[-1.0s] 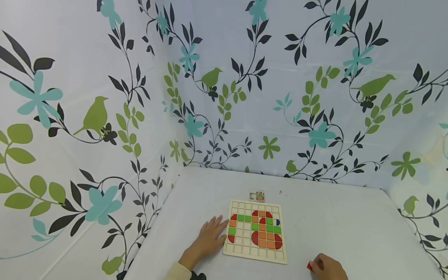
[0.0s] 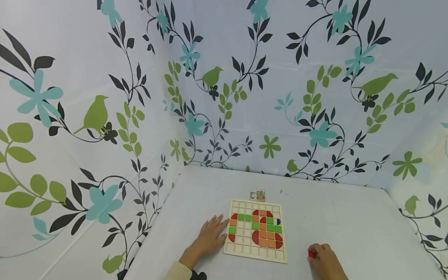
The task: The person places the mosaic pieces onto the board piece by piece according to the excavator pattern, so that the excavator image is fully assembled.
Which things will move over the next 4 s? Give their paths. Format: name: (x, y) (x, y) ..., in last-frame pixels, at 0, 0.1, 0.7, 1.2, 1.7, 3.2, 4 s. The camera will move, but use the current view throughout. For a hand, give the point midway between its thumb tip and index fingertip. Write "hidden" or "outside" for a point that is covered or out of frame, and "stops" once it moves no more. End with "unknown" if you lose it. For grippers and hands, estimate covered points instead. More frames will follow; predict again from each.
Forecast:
red quarter-circle mosaic piece: (312, 254) (310, 250) (298, 231) (268, 224) (240, 234) (239, 239) (239, 239)
left hand: (224, 226) (224, 226) (225, 226) (225, 226) (224, 227) (224, 225) (219, 216)
right hand: (304, 255) (302, 251) (291, 232) (261, 225) (234, 235) (238, 234) (291, 221)

